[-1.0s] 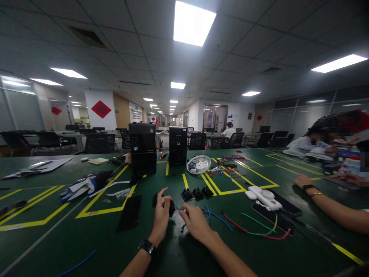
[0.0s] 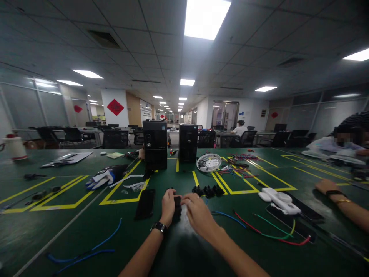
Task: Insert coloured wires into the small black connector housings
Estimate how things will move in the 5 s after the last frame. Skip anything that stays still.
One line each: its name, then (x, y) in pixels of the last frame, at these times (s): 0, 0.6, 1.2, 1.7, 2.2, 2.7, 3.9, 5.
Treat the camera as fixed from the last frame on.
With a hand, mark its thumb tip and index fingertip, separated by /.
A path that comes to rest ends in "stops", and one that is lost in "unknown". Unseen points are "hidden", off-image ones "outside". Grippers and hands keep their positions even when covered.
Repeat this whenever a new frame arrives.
black connector housing: (177, 202) (187, 189) (187, 189) (182, 189) (179, 190) (176, 192) stops
black connector housing: (198, 191) (198, 191) (198, 191) (198, 191) (198, 191) (199, 191) (193, 208) (192, 207)
blue wire: hidden (205, 216) (208, 216) (209, 217) (208, 217) (222, 209) (207, 214) (206, 216)
right hand: (186, 210)/(178, 206) (202, 217)/(200, 220) (204, 215)/(202, 219) (203, 217)/(201, 220) (204, 216)/(202, 219) (214, 201)/(210, 201) (205, 210)/(202, 208) (204, 212)/(201, 212)

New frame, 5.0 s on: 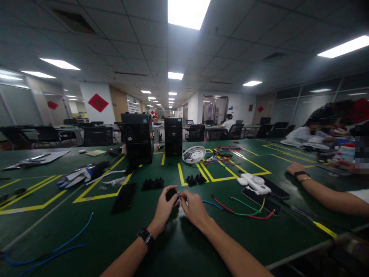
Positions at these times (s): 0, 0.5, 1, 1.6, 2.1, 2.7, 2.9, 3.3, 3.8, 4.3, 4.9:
black connector housing: (172, 195) (171, 193) (155, 190) (147, 192) (169, 181) (166, 182) stops
black connector housing: (191, 180) (191, 180) (191, 180) (191, 180) (191, 180) (187, 182) (170, 193) (169, 199) (183, 200) (175, 198) (170, 191)
blue wire: (184, 202) (181, 201) (172, 209) (92, 239) stops
green and yellow wire: (245, 204) (245, 204) (245, 204) (245, 204) (245, 204) (245, 204) (245, 204) (245, 204) (248, 202) (210, 186) (190, 199)
left hand: (178, 193)/(177, 188) (176, 190)/(171, 184) (151, 183)/(153, 181) (147, 180)/(151, 182) (146, 184)/(151, 184) (163, 185)/(166, 185) (162, 186)/(167, 186) (167, 190)/(167, 190) (185, 191)/(185, 191) (175, 190)/(178, 189) (167, 185)/(168, 183)
right hand: (183, 198)/(180, 199) (181, 203)/(178, 200) (180, 210)/(178, 213) (165, 210)/(163, 191) (169, 186)/(168, 180) (183, 182)/(184, 180) (168, 185)/(169, 182) (219, 201)/(215, 196) (240, 195)/(240, 199) (200, 181)/(197, 177) (179, 193)/(175, 185)

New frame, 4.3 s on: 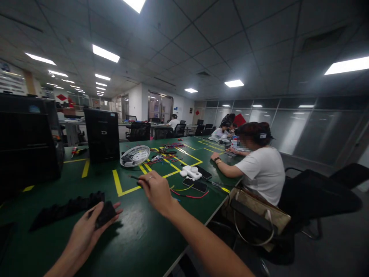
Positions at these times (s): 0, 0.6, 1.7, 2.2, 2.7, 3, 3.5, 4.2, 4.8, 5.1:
black connector housing: (105, 214) (91, 210) (85, 210) (74, 205) outside (27, 247) (114, 190) (106, 194) stops
black connector housing: (143, 180) (143, 180) (143, 180) (143, 180) (143, 180) (143, 180) (143, 180) (124, 195) (108, 226) (105, 218)
green and yellow wire: (151, 185) (126, 207) (126, 217) (119, 214) (39, 251) outside stops
red wire: (190, 196) (190, 196) (190, 196) (190, 196) (190, 196) (190, 196) (190, 196) (190, 196) (190, 197) (165, 192)
left hand: (105, 203)/(109, 201) (88, 202)/(90, 199) (93, 198)/(88, 197) (63, 201)/(74, 196) outside (13, 227)/(33, 220) (102, 212)/(103, 205) (102, 203)/(108, 200) (99, 210)/(109, 207) (92, 208)/(105, 205)
right hand: (139, 184)/(136, 179) (110, 207)/(102, 199) (102, 220)/(93, 219) (102, 209)/(100, 212) (24, 239)/(1, 243) (63, 246)/(51, 212) (117, 197)/(113, 185) (123, 200)/(124, 187) (167, 184)/(168, 184) (149, 183)/(149, 182)

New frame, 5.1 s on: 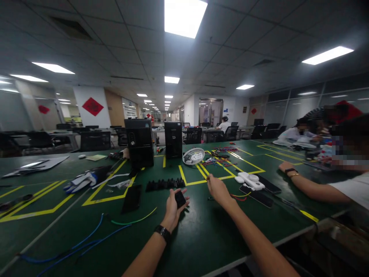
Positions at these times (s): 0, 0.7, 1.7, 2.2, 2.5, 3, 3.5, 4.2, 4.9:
black connector housing: (180, 199) (181, 196) (180, 197) (178, 197) (176, 197) (130, 168) (176, 187) (189, 179) (189, 179)
long blue wire: (78, 245) (78, 245) (78, 245) (78, 245) (78, 245) (78, 245) (78, 245) (78, 245) (58, 252)
blue wire: (69, 256) (69, 256) (69, 256) (69, 256) (69, 256) (69, 256) (69, 256) (65, 262) (62, 267)
red wire: (225, 193) (203, 196) (205, 199) (204, 200) (204, 193) (169, 199) (97, 222) (97, 222) (109, 222)
right hand: (209, 182)/(208, 181) (187, 193)/(184, 192) (186, 195)/(183, 191) (184, 197)/(180, 193) (183, 194)/(184, 196) (153, 195)/(151, 195) (179, 195)/(176, 180) (209, 186)/(208, 176) (219, 199)/(216, 196)

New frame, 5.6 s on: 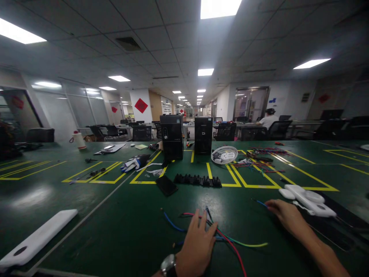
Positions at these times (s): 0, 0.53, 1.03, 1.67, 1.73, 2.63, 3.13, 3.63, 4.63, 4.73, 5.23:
black connector housing: (179, 178) (179, 178) (180, 179) (180, 179) (181, 179) (185, 182) (185, 184) (185, 184) (184, 183) (184, 183) (176, 184)
long blue wire: (184, 230) (247, 222) (257, 224) stops
blue wire: (193, 241) (275, 243) (277, 234) stops
blue wire: (216, 239) (302, 244) stops
short blue wire: (266, 205) (283, 176) (205, 194) (198, 182) (197, 183) (195, 188) (197, 187) (198, 187) (192, 193) (191, 193) (186, 196)
green and yellow wire: (241, 244) (323, 244) (318, 240) stops
red wire: (222, 235) (315, 241) (279, 219) stops
left hand: (212, 239)/(218, 223) (285, 229)/(283, 210) (181, 183)/(182, 172) (187, 184)/(182, 174) (188, 185)/(183, 174) (186, 186)/(183, 174) (186, 188)/(184, 176) (186, 187)/(184, 176) (189, 185)/(183, 175) (189, 184)/(182, 174) (177, 179)/(176, 171)
right hand: (269, 207)/(265, 206) (284, 180)/(279, 181) (211, 195)/(206, 197) (201, 185)/(198, 185) (200, 186)/(197, 185) (200, 191)/(195, 186) (201, 191)/(197, 186) (202, 190)/(197, 186) (196, 196)/(191, 194) (196, 196)/(191, 193) (191, 197)/(186, 196)

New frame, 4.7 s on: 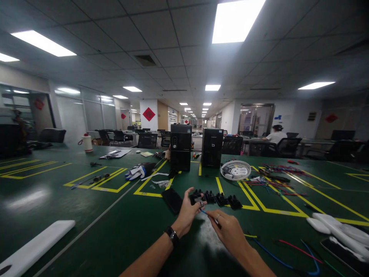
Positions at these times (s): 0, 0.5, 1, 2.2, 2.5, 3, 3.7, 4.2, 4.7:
black connector housing: (199, 195) (199, 195) (199, 195) (200, 194) (205, 195) (208, 205) (207, 205) (204, 201) (202, 194)
black connector housing: (196, 199) (189, 201) (147, 183) (195, 218) stops
short blue wire: (208, 214) (203, 218) (185, 240) (153, 219) stops
short yellow wire: (250, 236) (250, 236) (250, 236) (243, 212) (245, 212) (229, 222) (228, 223) (226, 223) (223, 216)
left hand: (202, 202)/(193, 189) (191, 195)/(188, 185) (143, 177)/(146, 175) (201, 201)/(201, 192) (212, 203)/(205, 191) (218, 217)/(210, 197) (214, 207)/(205, 192) (208, 199)/(206, 193) (194, 190)/(205, 192)
right hand: (211, 218)/(204, 214) (207, 220)/(200, 217) (189, 230)/(186, 238) (231, 213)/(228, 213) (226, 211)/(221, 208) (220, 219)/(214, 211) (218, 222)/(212, 217) (219, 219)/(215, 228) (216, 216)/(214, 226)

